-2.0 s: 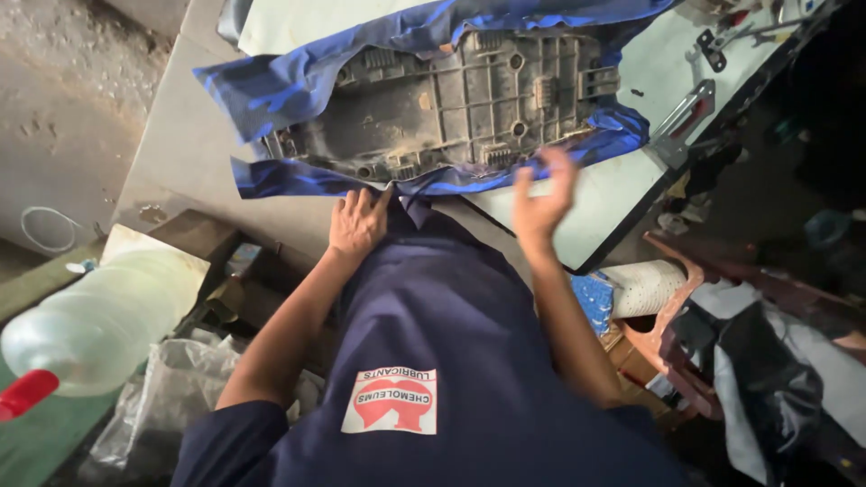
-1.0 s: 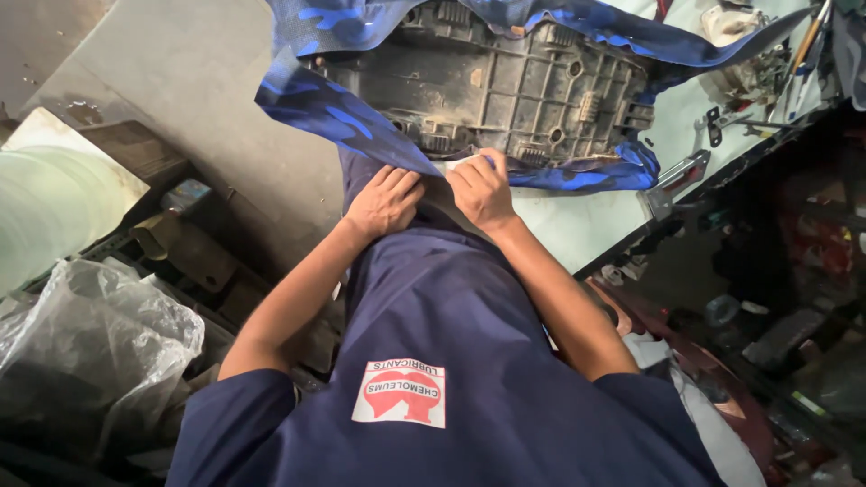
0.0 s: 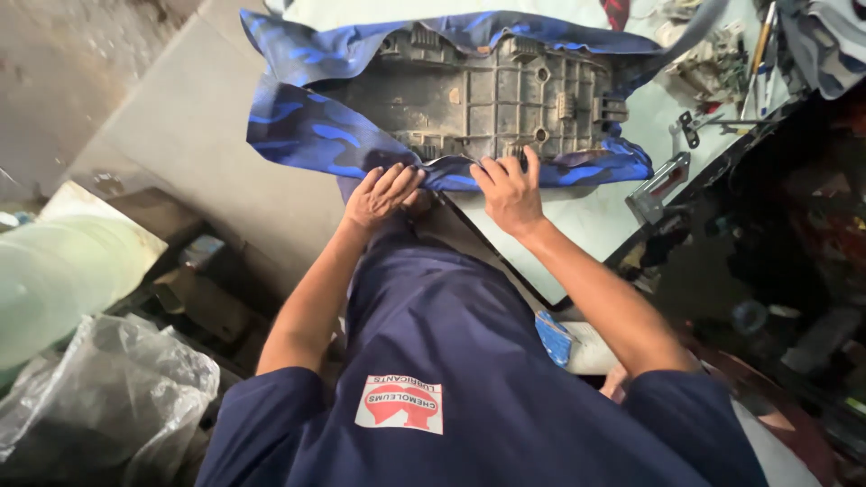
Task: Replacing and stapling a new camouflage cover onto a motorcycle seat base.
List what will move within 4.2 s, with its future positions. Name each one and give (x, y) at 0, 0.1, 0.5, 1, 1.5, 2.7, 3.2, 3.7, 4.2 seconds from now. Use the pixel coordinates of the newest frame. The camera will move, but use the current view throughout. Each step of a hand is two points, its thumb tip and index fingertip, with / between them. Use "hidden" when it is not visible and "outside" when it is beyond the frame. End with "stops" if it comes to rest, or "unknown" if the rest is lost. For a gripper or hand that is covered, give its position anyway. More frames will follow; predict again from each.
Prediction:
motorcycle seat with blue camouflage cover: (453, 101) (456, 95) (462, 71) (477, 39) (471, 41) (496, 103) (435, 43) outside outside
metal staple gun: (659, 187) (659, 187) (659, 187) (659, 187) hidden (649, 218) (613, 50) (454, 20) (463, 25)
left hand: (403, 191)/(422, 171) (413, 188)/(424, 161) (416, 111)/(445, 76) (438, 110)/(459, 36) (415, 88)/(428, 56) (427, 107)/(438, 47) (405, 84)/(426, 45) (387, 37)/(392, 23) (396, 30)/(388, 29)
right hand: (489, 182)/(475, 166) (491, 176)/(478, 157) (517, 134)/(514, 95) (441, 97)/(472, 41) (418, 52)/(442, 37) (631, 241)/(664, 213) (646, 94)/(623, 37) (472, 37)/(473, 25) (460, 45)/(477, 35)

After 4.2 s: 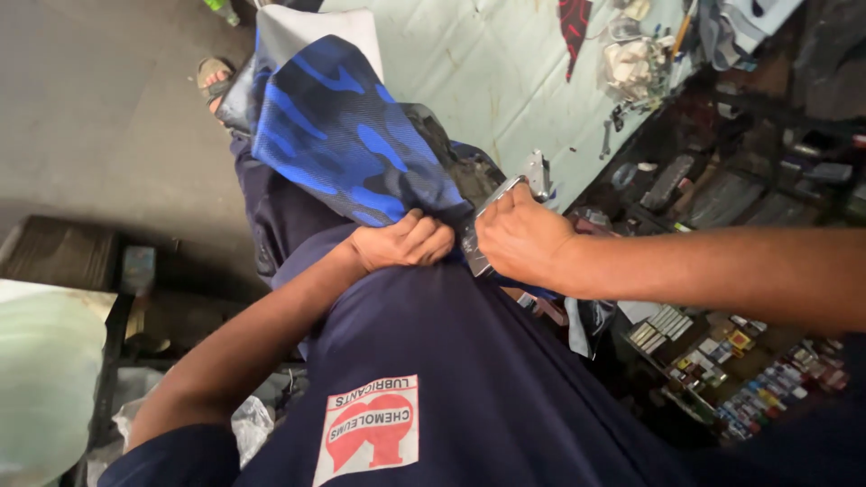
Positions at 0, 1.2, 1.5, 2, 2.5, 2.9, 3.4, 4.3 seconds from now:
motorcycle seat with blue camouflage cover: (392, 156) (377, 158) (373, 147) (374, 165) (362, 150) (374, 151) (434, 198) (450, 204)
metal staple gun: (497, 216) (468, 226) (466, 223) (449, 232) (444, 211) (448, 203) (575, 258) (562, 245)
left hand: (442, 232)/(431, 227) (413, 210)/(414, 211) (417, 217)/(425, 205) (380, 240)/(392, 205) (385, 227)/(384, 193) (388, 218)/(384, 186) (419, 225)/(406, 212) (315, 262)/(317, 239)
right hand: (496, 235)/(505, 217) (475, 230)/(477, 213) (469, 222)/(475, 208) (474, 265)/(456, 230) (448, 215)/(454, 203) (465, 201)/(458, 191) (563, 279)/(568, 273) (573, 239)/(560, 223)

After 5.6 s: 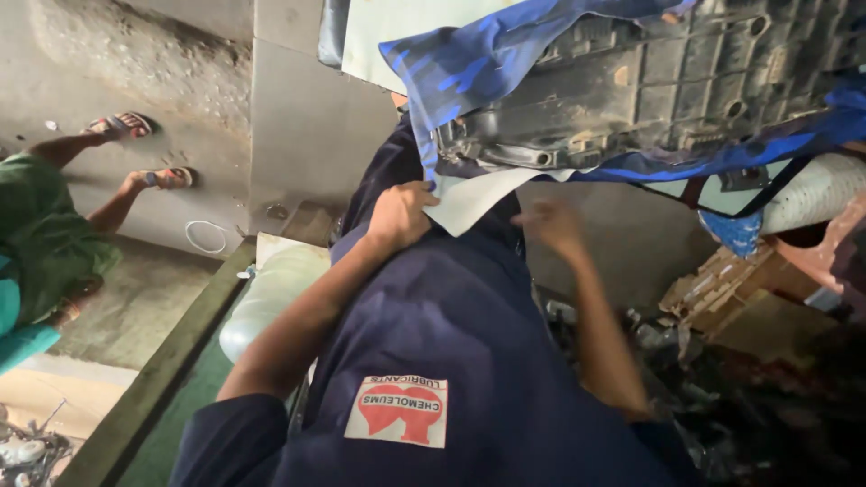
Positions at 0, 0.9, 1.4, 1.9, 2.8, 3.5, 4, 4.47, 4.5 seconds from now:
motorcycle seat with blue camouflage cover: (636, 88) (519, 110) (508, 109) (527, 91) (571, 82) (567, 107) (545, 108) (584, 108) (588, 103)
metal staple gun: hidden hidden hidden hidden hidden (704, 177) (465, 223) (471, 172) (471, 171)
left hand: (424, 213)/(436, 200) (445, 210)/(434, 198) (413, 169)/(483, 136) (417, 153)/(489, 128) (444, 154)/(477, 143) (441, 155)/(472, 144) (428, 151)/(487, 146) (454, 135)/(495, 118) (455, 136)/(497, 117)
right hand: (526, 219)/(524, 216) (403, 184)/(407, 168) (440, 166)/(419, 162) (440, 174)/(432, 174) (436, 151)/(438, 159) (680, 186)/(711, 186) (463, 257)/(470, 228) (466, 191)/(470, 185) (465, 190)/(470, 186)

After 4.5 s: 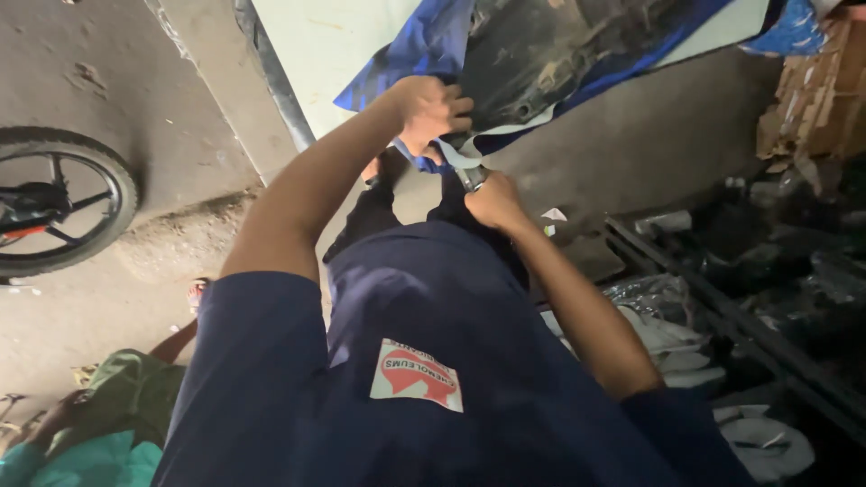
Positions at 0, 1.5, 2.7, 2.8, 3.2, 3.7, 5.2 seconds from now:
motorcycle seat with blue camouflage cover: (521, 58) (488, 78) (479, 83) (478, 79) (464, 78) (478, 29) (478, 29)
metal staple gun: (468, 173) (428, 208) (409, 187) (411, 199) (395, 184) (496, 250) outside
left hand: (434, 158)/(456, 122) (408, 166)/(422, 161) (409, 126)/(427, 126) (416, 114)/(430, 120) (416, 116)/(429, 123) (446, 117)/(453, 103) outside
right hand: (473, 192)/(476, 184) (425, 234)/(429, 213) (401, 199)/(406, 191) (392, 213)/(401, 200) (376, 190)/(390, 183) (492, 272)/(495, 231) outside

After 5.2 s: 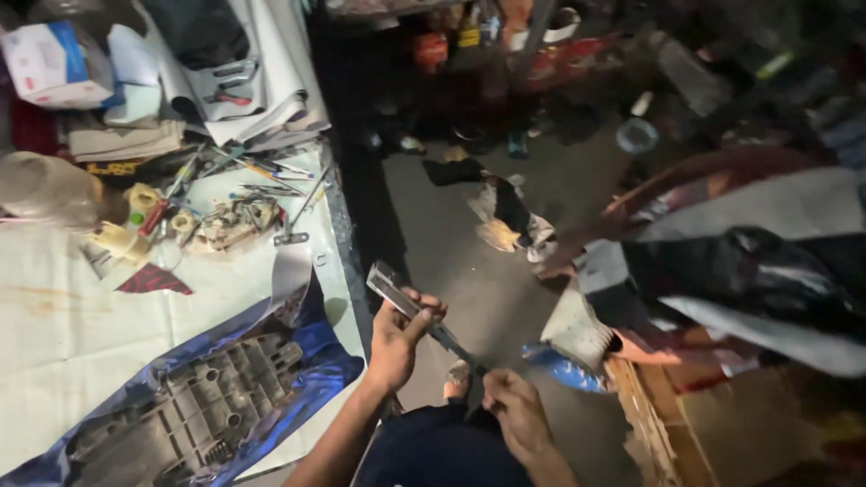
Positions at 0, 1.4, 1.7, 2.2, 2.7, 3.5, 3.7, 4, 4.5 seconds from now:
metal staple gun: (406, 304) (303, 13) outside outside outside outside outside outside (380, 47)
left hand: (428, 313)/(417, 297) (329, 14)/(315, 9) outside outside outside outside outside outside (409, 17)/(379, 24)
right hand: (490, 385)/(489, 386) outside outside outside outside outside outside outside outside

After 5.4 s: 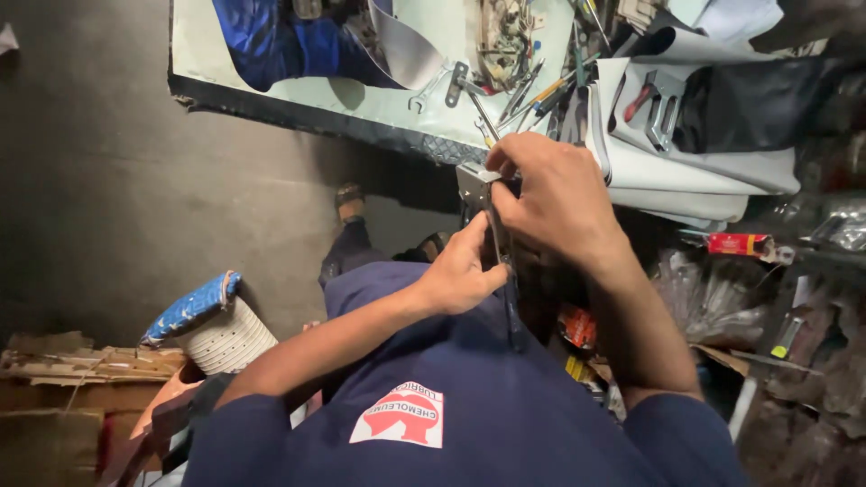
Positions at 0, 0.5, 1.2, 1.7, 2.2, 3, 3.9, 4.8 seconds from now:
metal staple gun: (484, 210) (463, 200) (462, 202) (459, 194) (449, 188) (457, 193) (455, 203) (459, 209)
strip of staples: hidden hidden (549, 245) (543, 250) (480, 221) (501, 248) (484, 252) (480, 244)
left hand: (510, 265)/(516, 230) (480, 247)/(494, 210) (473, 223)/(478, 185) (482, 237)/(484, 195) (484, 249)/(483, 203) (494, 256)/(494, 206) (495, 273)/(494, 217) (495, 284)/(498, 229)
right hand: (499, 184)/(500, 163) (460, 158)/(455, 138) (545, 207)/(535, 204) (538, 260)/(543, 229) (467, 220)/(478, 197) (477, 242)/(501, 219) (473, 242)/(483, 212) (479, 262)/(497, 247)

